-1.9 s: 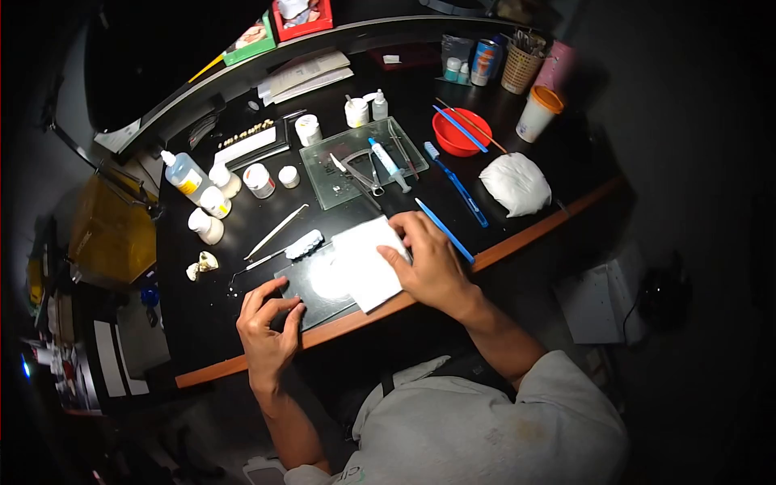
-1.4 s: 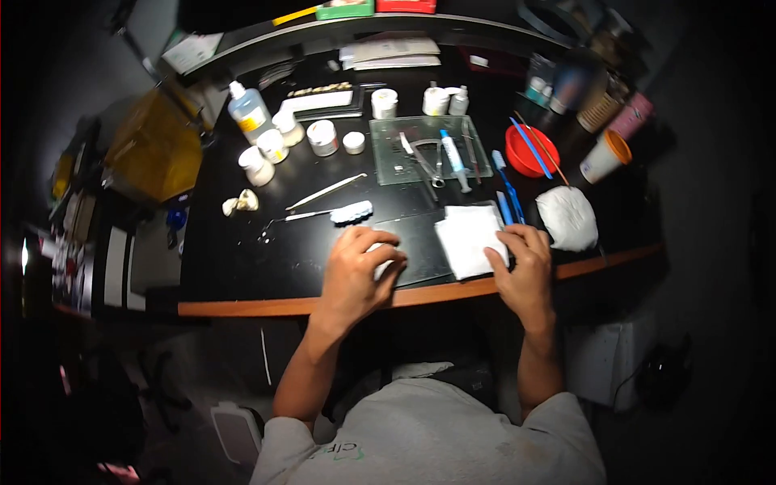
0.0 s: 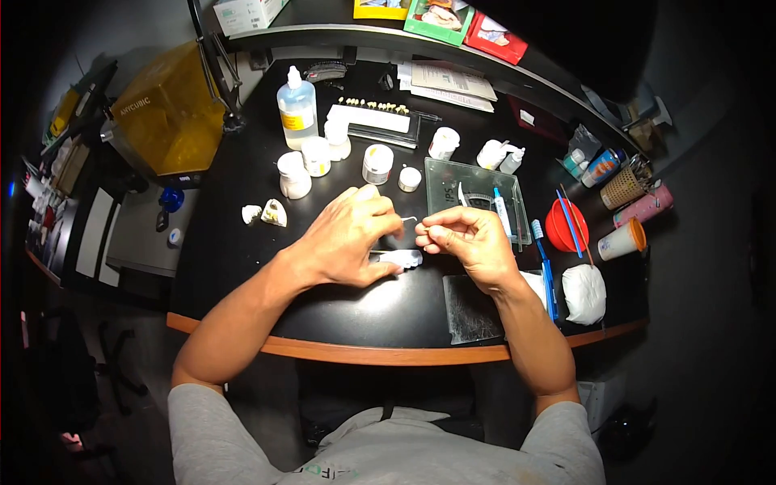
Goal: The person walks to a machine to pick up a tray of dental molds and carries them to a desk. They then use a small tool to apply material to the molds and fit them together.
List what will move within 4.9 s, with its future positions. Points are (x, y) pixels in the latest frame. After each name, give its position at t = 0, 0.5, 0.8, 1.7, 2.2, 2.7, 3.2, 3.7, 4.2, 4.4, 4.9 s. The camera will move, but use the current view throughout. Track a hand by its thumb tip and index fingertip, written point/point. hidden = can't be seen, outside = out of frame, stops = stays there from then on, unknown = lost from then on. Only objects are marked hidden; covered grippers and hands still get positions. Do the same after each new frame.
pale blue dental model: (401, 258) (401, 258) (403, 258) (412, 249) (406, 222) (402, 215) (421, 252) (421, 263) stops
tiny dark metal dental crown: (426, 229) (439, 223) (435, 228) (417, 238) (440, 218) (454, 280) (442, 238) (429, 255) stops
left hand: (398, 267)/(396, 235) (391, 277)/(394, 254) (391, 269)/(394, 252) (408, 250)/(402, 232) (392, 221)/(387, 205) (392, 207)/(388, 193) (410, 245)/(409, 226) (415, 252)/(412, 238) (412, 256)/(414, 240) (414, 254)/(414, 242) (417, 251)/(416, 240)
right hand: (432, 228)/(424, 223) (450, 217)/(437, 216) (447, 221)/(433, 221) (423, 243)/(419, 237) (441, 226)/(439, 222) (460, 280)/(455, 273) (447, 247)/(443, 240) (435, 260)/(431, 254) stops

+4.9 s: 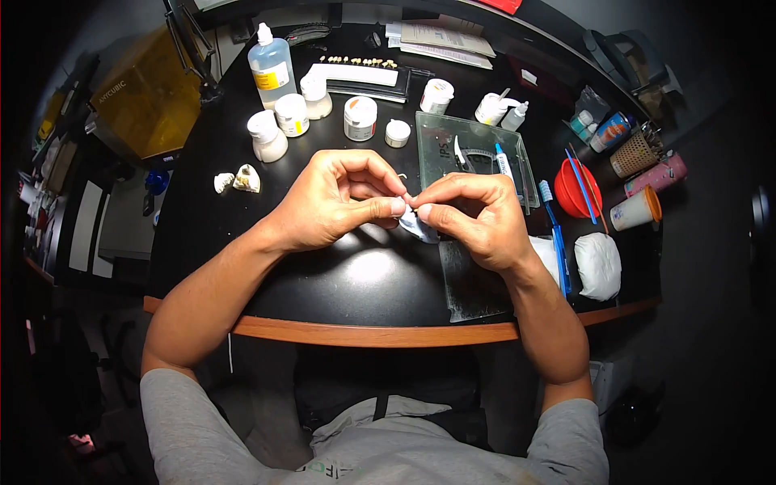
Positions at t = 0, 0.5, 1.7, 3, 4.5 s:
pale blue dental model: (415, 222) (409, 214) (408, 198) (413, 212) (404, 200)
left hand: (401, 207)/(401, 195) (398, 212)/(395, 198) (396, 220)/(388, 204) (406, 222)/(423, 179) (407, 226)/(405, 176)
right hand: (421, 214)/(416, 207) (420, 217)/(419, 207) (422, 215)/(423, 205) (434, 201)/(423, 196) (423, 208)/(418, 198)

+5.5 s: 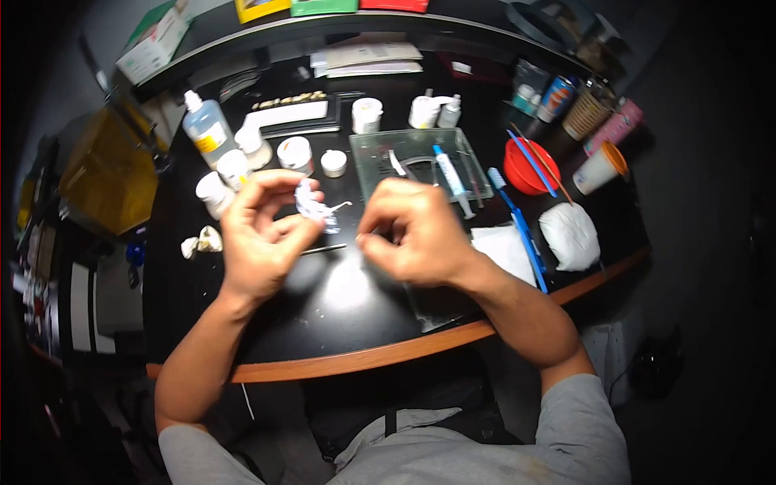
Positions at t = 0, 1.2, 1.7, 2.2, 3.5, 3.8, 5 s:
pale blue dental model: (314, 206) (197, 149) (234, 166) (251, 161) (312, 217) (315, 214) (325, 226)
metal scalpel: hidden hidden hidden (599, 262) (393, 222) (397, 225) (399, 231)
tiny dark metal dental crown: (359, 241) (351, 272) stops
left hand: (320, 222)/(305, 181) (180, 154)/(188, 127) (220, 160)/(233, 136) (237, 167)/(245, 143) (295, 222)/(318, 174) (300, 220)/(318, 175) (311, 232)/(330, 186)
right hand: (366, 246)/(368, 241) (510, 108)/(510, 112) (686, 198)/(679, 209) (605, 255)/(608, 253) (359, 224)/(348, 190) (345, 230)/(344, 200) (350, 229)/(359, 219)

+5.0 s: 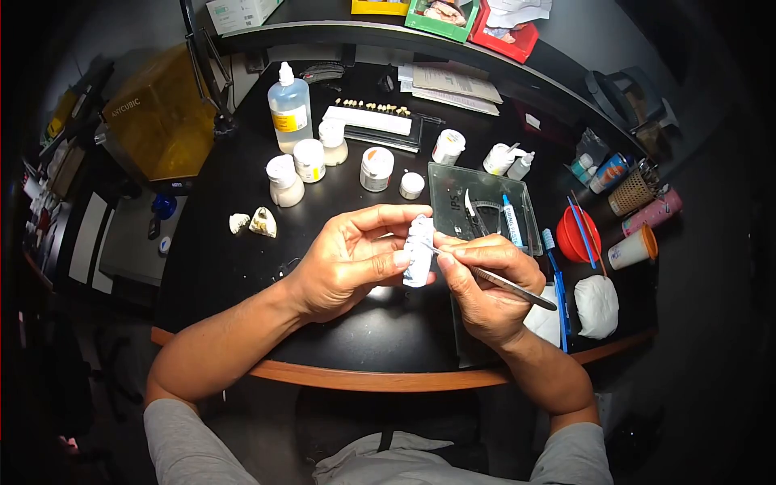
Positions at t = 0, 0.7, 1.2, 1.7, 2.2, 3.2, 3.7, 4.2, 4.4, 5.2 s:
pale blue dental model: (418, 251) (420, 251) (419, 252) (420, 252) (420, 253) (412, 251) (411, 253) (411, 253) (419, 248) (400, 250)
metal scalpel: (487, 275) (489, 276) (489, 277) (491, 277) (492, 283) (492, 290) (489, 295) (485, 308) (492, 303) (481, 297)
left hand: (408, 255)/(428, 213) (409, 257)/(430, 213) (409, 259)/(429, 213) (407, 259)/(431, 212) (411, 264)/(431, 212) (424, 287)/(422, 224) (422, 286)/(416, 226) (424, 283)/(416, 226) (421, 273)/(420, 225) (397, 259)/(415, 235)
right hand: (440, 260)/(455, 254) (442, 262)/(455, 254) (443, 264)/(456, 257) (443, 264)/(456, 256) (443, 266)/(457, 261) (444, 271)/(459, 271) (439, 273)/(455, 275) (435, 279)/(452, 281) (441, 276)/(459, 274) (435, 274)/(450, 271)

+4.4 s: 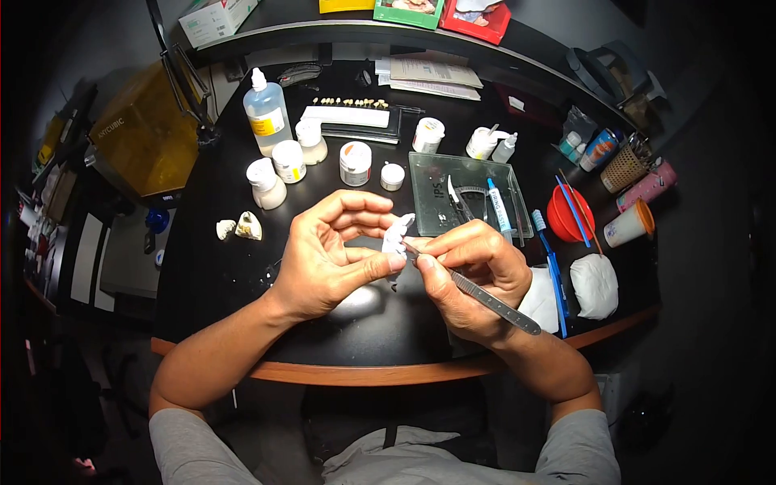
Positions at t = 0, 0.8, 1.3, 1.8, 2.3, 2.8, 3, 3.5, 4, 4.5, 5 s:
pale blue dental model: (395, 238) (378, 242) (377, 243) (376, 241) (375, 244) (376, 246) (377, 245) (380, 248) (391, 232) (395, 243) (393, 244)
left hand: (398, 262)/(394, 214) (375, 251)/(392, 225) (377, 251)/(390, 223) (379, 249)/(390, 220) (376, 251)/(391, 223) (379, 255)/(391, 227) (384, 256)/(391, 227) (388, 257)/(395, 229) (395, 256)/(396, 203) (404, 271)/(391, 222) (406, 275)/(385, 228)

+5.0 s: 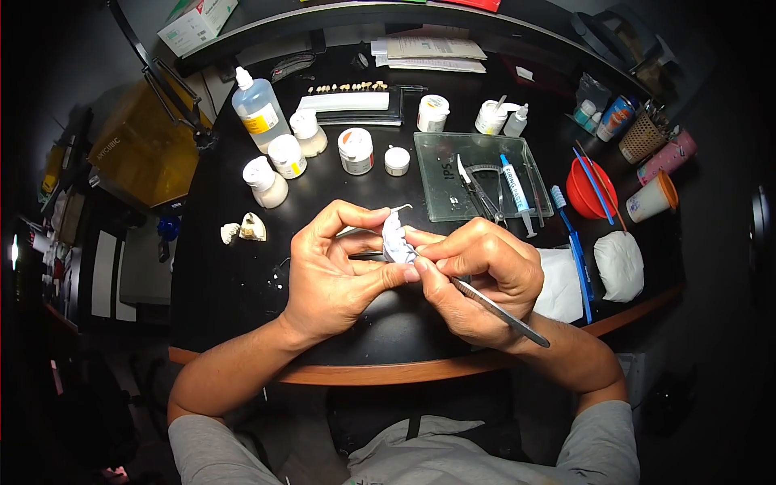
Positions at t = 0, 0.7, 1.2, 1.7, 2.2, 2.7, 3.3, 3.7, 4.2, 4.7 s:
metal scalpel: (480, 297) (481, 302) (484, 300) (482, 298) (482, 300) (479, 302) (484, 300) (484, 299) (476, 314) (474, 317)
left hand: (412, 272)/(386, 222) (411, 273)/(385, 222) (410, 273)/(387, 222) (412, 272)/(387, 218) (411, 273)/(386, 221) (411, 272)/(384, 224) (413, 267)/(386, 210) (397, 257)/(361, 211) (400, 276)/(369, 258) (403, 273)/(369, 266)
right hand: (423, 269)/(443, 271) (423, 268)/(445, 273) (425, 271)/(445, 274) (424, 268)/(445, 273) (423, 272)/(442, 276) (422, 267)/(440, 276) (424, 266)/(446, 271) (427, 266)/(446, 266) (422, 286)/(439, 285) (419, 284)/(435, 285)

